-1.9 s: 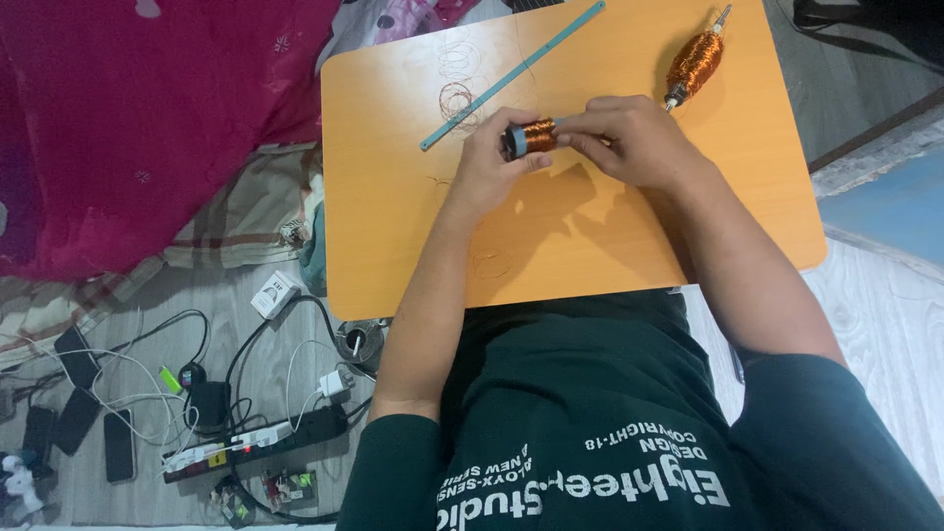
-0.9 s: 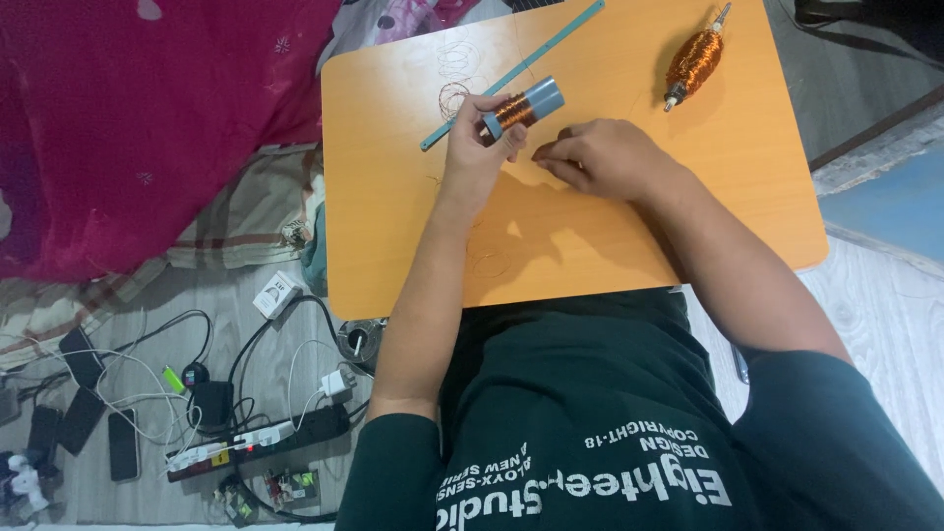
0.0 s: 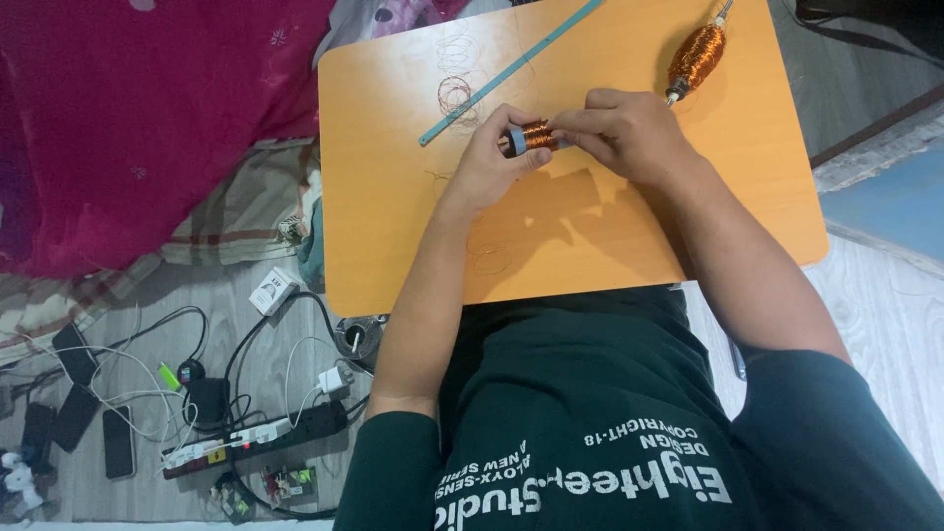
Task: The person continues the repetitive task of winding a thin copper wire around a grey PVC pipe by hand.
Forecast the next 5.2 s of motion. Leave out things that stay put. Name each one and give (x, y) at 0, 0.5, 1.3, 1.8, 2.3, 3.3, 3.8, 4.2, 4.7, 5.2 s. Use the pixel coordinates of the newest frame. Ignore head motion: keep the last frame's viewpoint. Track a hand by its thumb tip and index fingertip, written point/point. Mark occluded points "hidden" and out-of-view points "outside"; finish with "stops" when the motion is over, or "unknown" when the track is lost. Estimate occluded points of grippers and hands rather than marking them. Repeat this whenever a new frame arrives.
grey PVC pipe with copper winding: (538, 137) (522, 114) (555, 147) (556, 147) (562, 157) (536, 124) (557, 150) (553, 139) (508, 96) (529, 121)
left hand: (554, 149)/(538, 128) (528, 115)/(511, 115) (560, 165)/(548, 139) (561, 164)/(548, 142) (567, 176)/(562, 144) (551, 145)/(534, 111) (560, 167)/(555, 132) (550, 161)/(545, 121) (520, 116)/(489, 99) (540, 138)/(535, 104)
right hand: (567, 129)/(550, 122) (559, 139)/(546, 137) (575, 118)/(565, 119) (577, 119)/(566, 121) (571, 121)/(570, 129) (558, 133)/(553, 136) (566, 123)/(559, 127) (566, 112)/(568, 119) (546, 150)/(553, 158) (564, 124)/(556, 120)

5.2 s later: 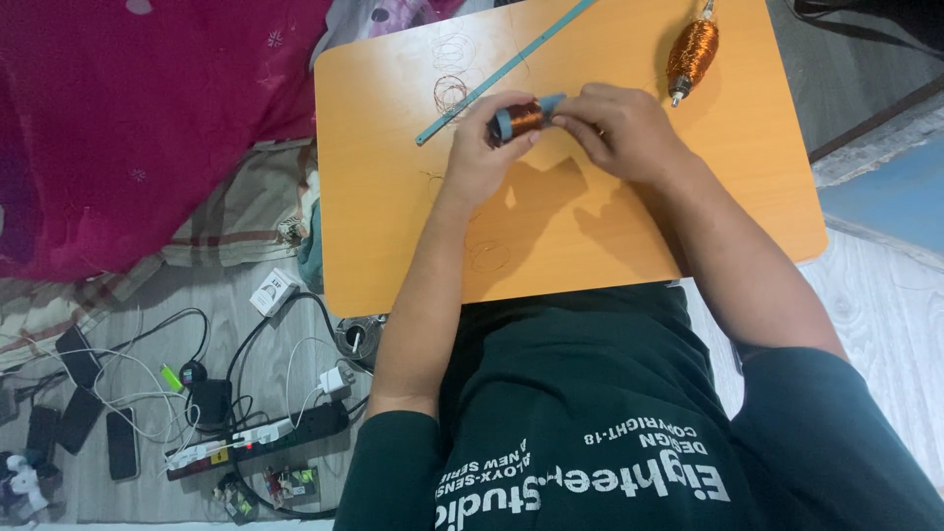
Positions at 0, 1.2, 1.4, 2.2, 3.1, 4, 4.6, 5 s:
grey PVC pipe with copper winding: (527, 118) (511, 97) (518, 108) (541, 143) (561, 148) (549, 137) (537, 123) (510, 115)
left hand: (538, 135)/(532, 100) (525, 112)/(497, 94) (531, 120)/(512, 95) (548, 149)/(546, 126) (558, 174)/(556, 130) (544, 141)/(544, 131) (547, 126)/(547, 112) (508, 112)/(516, 103)
right hand: (561, 120)/(553, 116) (556, 131)/(548, 129) (560, 124)/(546, 120) (557, 131)/(557, 131) (569, 131)/(561, 135) (568, 119)/(577, 140) (560, 116)/(581, 135) (577, 122)/(560, 108)

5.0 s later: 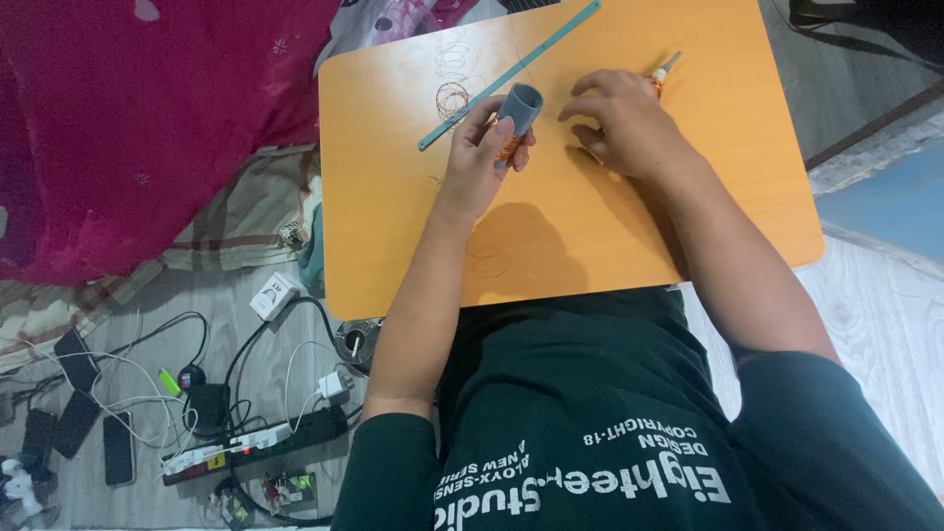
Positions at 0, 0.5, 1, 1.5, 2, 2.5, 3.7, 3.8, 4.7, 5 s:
grey PVC pipe with copper winding: (513, 124) (443, 109) (442, 113) (427, 111) (425, 115) (414, 115) (408, 118) (409, 118) (441, 121) (484, 128)
spool of copper wire: (651, 87) (625, 92) (642, 76) (652, 67) (670, 50) (695, 31) (693, 14) (691, 17) (708, 10) (709, 14)
left hand: (511, 121)/(519, 112) (425, 103)/(460, 93) (419, 110)/(455, 95) (405, 110)/(438, 91) (402, 114)/(435, 95) (391, 117)/(423, 94) (386, 120)/(417, 97) (389, 117)/(420, 98) (420, 124)/(456, 107) (465, 131)/(499, 113)
right hand: (578, 131)/(561, 117) (603, 135)/(593, 86) (671, 96)/(639, 47) (668, 57)/(664, 44) (674, 54)/(687, 10) (669, 49)/(694, 25) (733, 18)/outside (723, 19)/(729, 17) (732, 12)/(739, 14) (654, 31)/outside

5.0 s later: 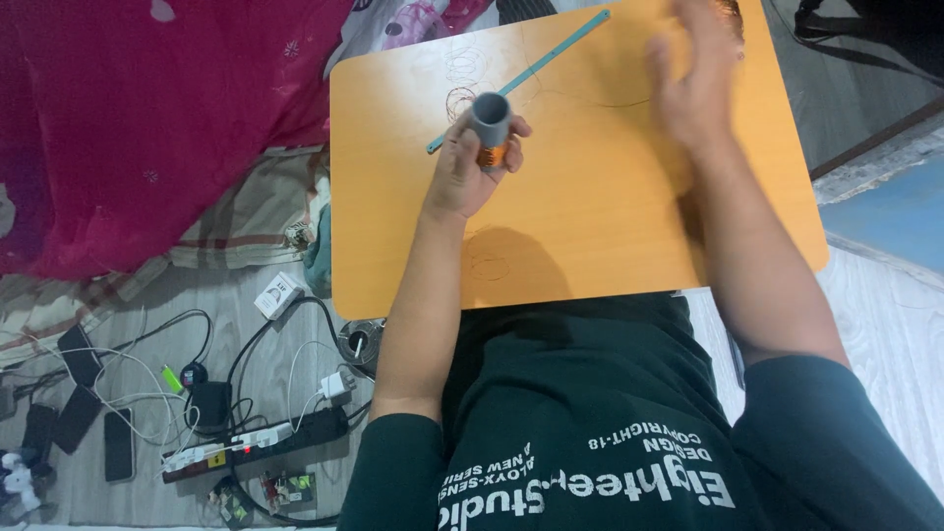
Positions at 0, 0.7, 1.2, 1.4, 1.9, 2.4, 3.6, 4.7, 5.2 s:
grey PVC pipe with copper winding: (491, 131) (502, 110) (517, 118) (530, 125) (538, 145) (547, 148) (524, 113) (555, 156) (545, 133)
left hand: (473, 134)/(507, 117) (495, 103)/(510, 97) (529, 120)/(514, 110) (537, 128)/(538, 118) (553, 149)/(551, 126) (557, 164)/(552, 132) (535, 127)/(518, 98) (563, 172)/(555, 145) (548, 149)/(541, 121)
right hand: (661, 40)/(672, 8) (552, 124)/(549, 136) (551, 143)/(540, 138) (563, 131)/(546, 127) (561, 135)/(549, 128) (566, 123)/(557, 120) (558, 156)/(553, 158) (576, 122)/(562, 122) (567, 141)/(570, 143)

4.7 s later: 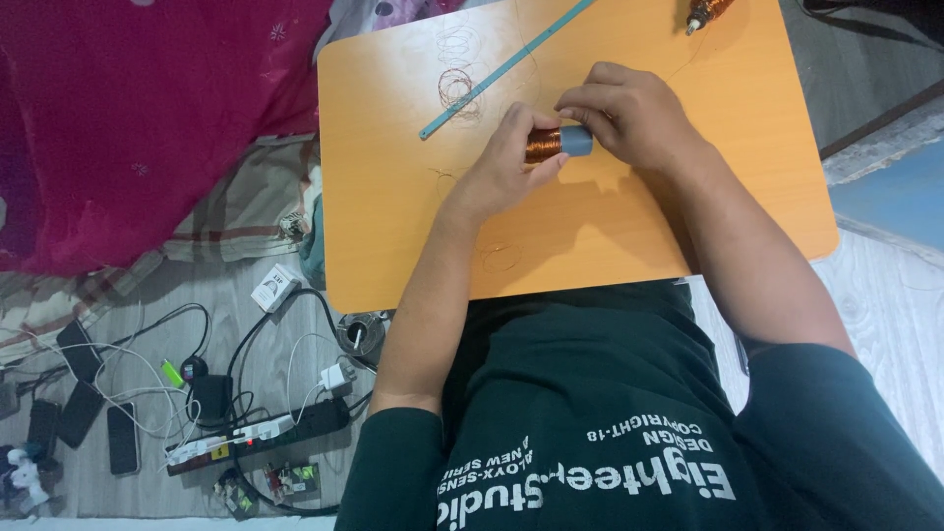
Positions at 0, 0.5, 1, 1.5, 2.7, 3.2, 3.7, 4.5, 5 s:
grey PVC pipe with copper winding: (553, 143) (542, 118) (514, 94) (544, 129) (489, 83) (503, 91) (549, 132) (545, 122) (506, 91)
left hand: (562, 160)/(553, 132) (546, 135)/(538, 106) (525, 107)/(509, 78) (548, 139)/(549, 113) (490, 90)/(480, 73) (513, 98)/(495, 77) (557, 145)/(552, 115) (548, 136)/(542, 108) (510, 102)/(496, 78)
right hand: (574, 107)/(560, 107) (566, 127)/(569, 129) (555, 128)/(542, 127) (567, 105)/(557, 109) (545, 138)/(541, 139) (555, 122)/(547, 118) (598, 101)/(567, 105) (599, 119)/(559, 117) (545, 136)/(542, 136)

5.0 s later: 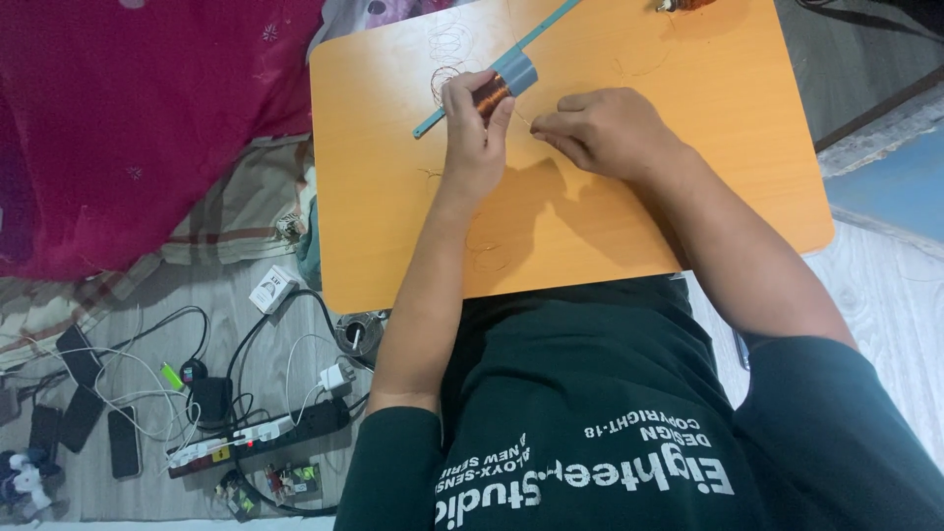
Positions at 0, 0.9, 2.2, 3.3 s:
grey PVC pipe with copper winding: (500, 87) (551, 136) (555, 138) (533, 117)
left hand: (505, 98)/(490, 74) (556, 151)/(551, 119) (557, 160)/(554, 126) (540, 135)/(530, 104)
right hand: (540, 132)/(538, 132) (580, 92)/(571, 103) (571, 90)/(565, 96) (565, 104)/(542, 105)

